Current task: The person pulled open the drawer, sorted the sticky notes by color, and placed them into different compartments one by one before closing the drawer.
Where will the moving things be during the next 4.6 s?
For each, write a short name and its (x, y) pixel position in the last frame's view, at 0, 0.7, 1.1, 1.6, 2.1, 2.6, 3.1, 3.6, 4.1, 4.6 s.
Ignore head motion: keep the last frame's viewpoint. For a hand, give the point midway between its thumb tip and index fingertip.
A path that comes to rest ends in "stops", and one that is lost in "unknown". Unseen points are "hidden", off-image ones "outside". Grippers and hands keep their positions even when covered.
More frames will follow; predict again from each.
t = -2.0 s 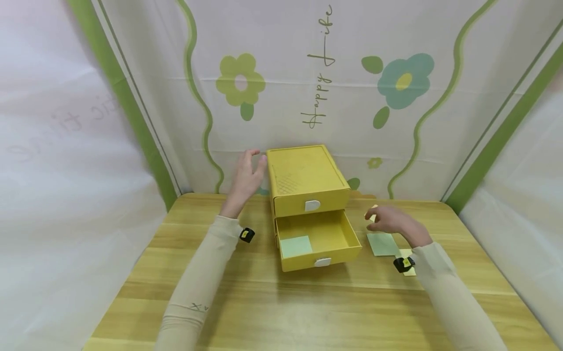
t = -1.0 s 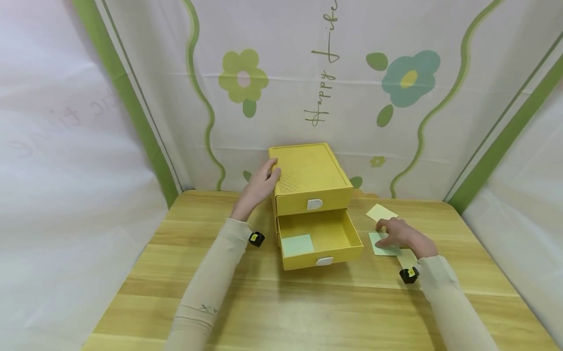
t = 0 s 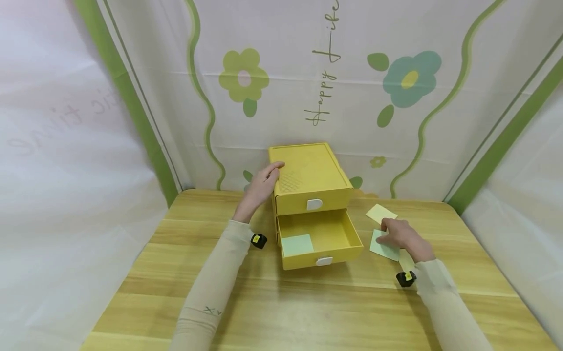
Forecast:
green sticky note: (385, 246) (380, 237) (378, 227) (377, 211) (383, 198) (384, 198) (377, 204) (357, 216) (343, 226) (333, 233)
right hand: (382, 240) (383, 230) (384, 219) (385, 204) (396, 194) (397, 192) (388, 199) (364, 208) (347, 219) (336, 229)

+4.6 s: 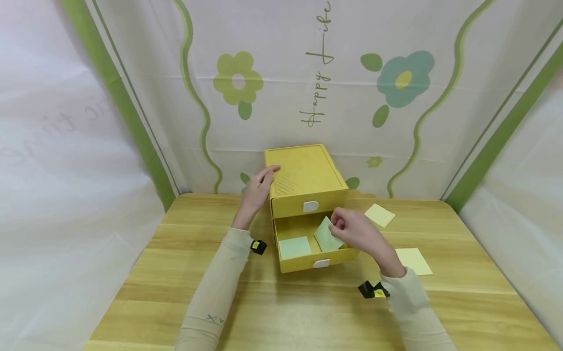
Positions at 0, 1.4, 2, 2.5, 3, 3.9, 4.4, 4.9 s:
green sticky note: (329, 235) (321, 239) (318, 233) stops
right hand: (333, 230) (342, 232) (344, 225) (334, 234) (324, 251) (319, 265) (320, 269) (326, 266)

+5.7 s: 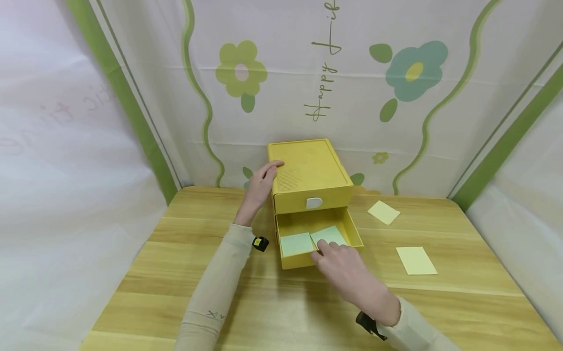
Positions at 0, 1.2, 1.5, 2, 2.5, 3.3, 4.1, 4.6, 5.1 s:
yellow drawer with white handle: (318, 238) (317, 236) (316, 234) (314, 230) (312, 227) (310, 222) stops
right hand: (327, 262) (324, 254) (323, 251) (321, 245) (317, 237) (313, 229) (315, 225) stops

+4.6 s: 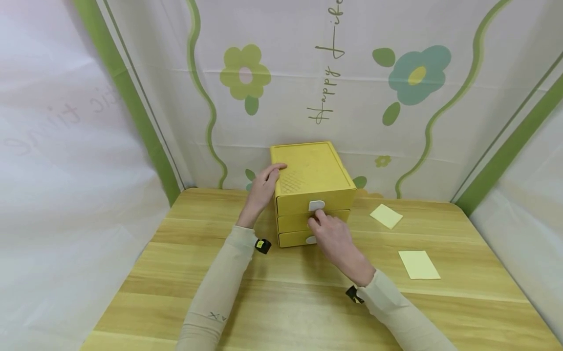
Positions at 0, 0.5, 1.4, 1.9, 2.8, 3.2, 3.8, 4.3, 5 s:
right hand: (319, 228) (319, 229) (317, 245) (319, 243) (321, 244) (322, 245) (321, 253) (324, 261) (325, 266)

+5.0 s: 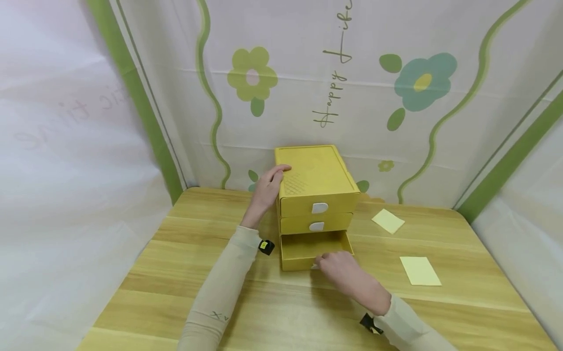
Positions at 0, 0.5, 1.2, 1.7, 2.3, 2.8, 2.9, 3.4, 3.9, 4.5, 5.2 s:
right hand: (327, 269) (330, 278) (330, 282) (332, 276) (360, 240) (369, 224) (371, 221) (386, 212) (390, 211) (395, 213) (396, 221)

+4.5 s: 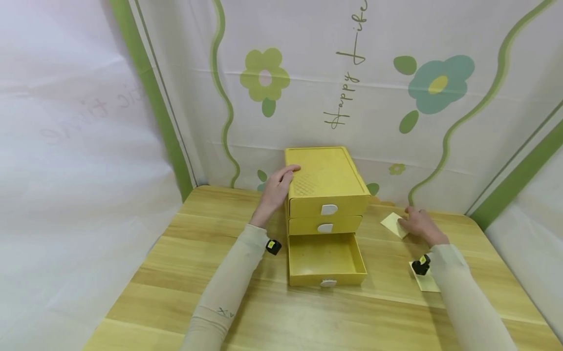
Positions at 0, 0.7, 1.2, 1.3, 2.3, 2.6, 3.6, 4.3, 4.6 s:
yellow sticky note: (395, 225) (395, 225) (395, 224) (395, 224) (394, 227) (394, 226) (393, 225) (383, 239) (370, 243)
right hand: (405, 217) (406, 225) (406, 225) (406, 225) (412, 226) (411, 224) (410, 221) (396, 232) (382, 234)

